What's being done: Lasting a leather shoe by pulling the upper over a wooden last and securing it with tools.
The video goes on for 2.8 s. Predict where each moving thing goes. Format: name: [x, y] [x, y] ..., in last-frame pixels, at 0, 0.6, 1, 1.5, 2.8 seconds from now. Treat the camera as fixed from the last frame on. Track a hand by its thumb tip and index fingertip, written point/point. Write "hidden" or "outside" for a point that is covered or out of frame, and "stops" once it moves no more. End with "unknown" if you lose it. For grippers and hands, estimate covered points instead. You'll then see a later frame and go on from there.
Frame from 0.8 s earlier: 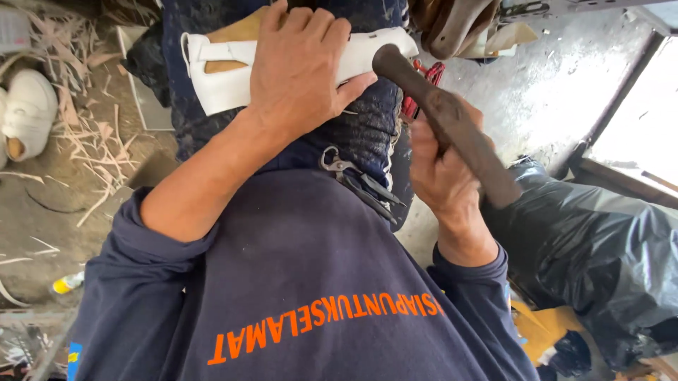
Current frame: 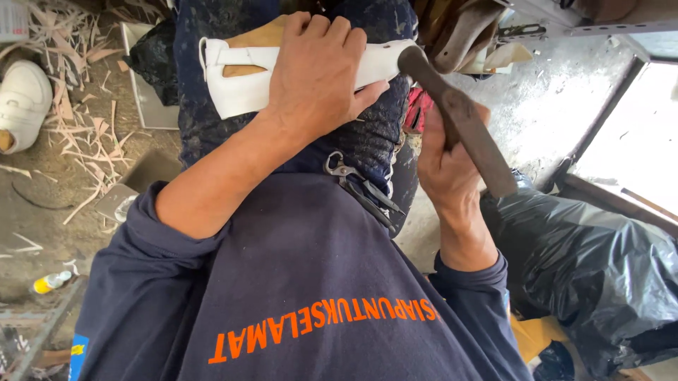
white leather shoe on wooden last: [307, 66] [310, 85] [311, 81] [312, 80] [343, 114]
cobbler's hammer: [458, 116] [437, 117] [479, 119] [463, 119] [507, 106]
left hand: [387, 83]/[349, 49] [386, 100]/[362, 52] [389, 94]/[359, 53] [393, 93]/[362, 53] [336, 142]/[327, 119]
right hand: [430, 113]/[449, 100] [416, 117]/[429, 106] [459, 113]/[467, 103] [441, 112]/[450, 105] [494, 112]/[479, 104]

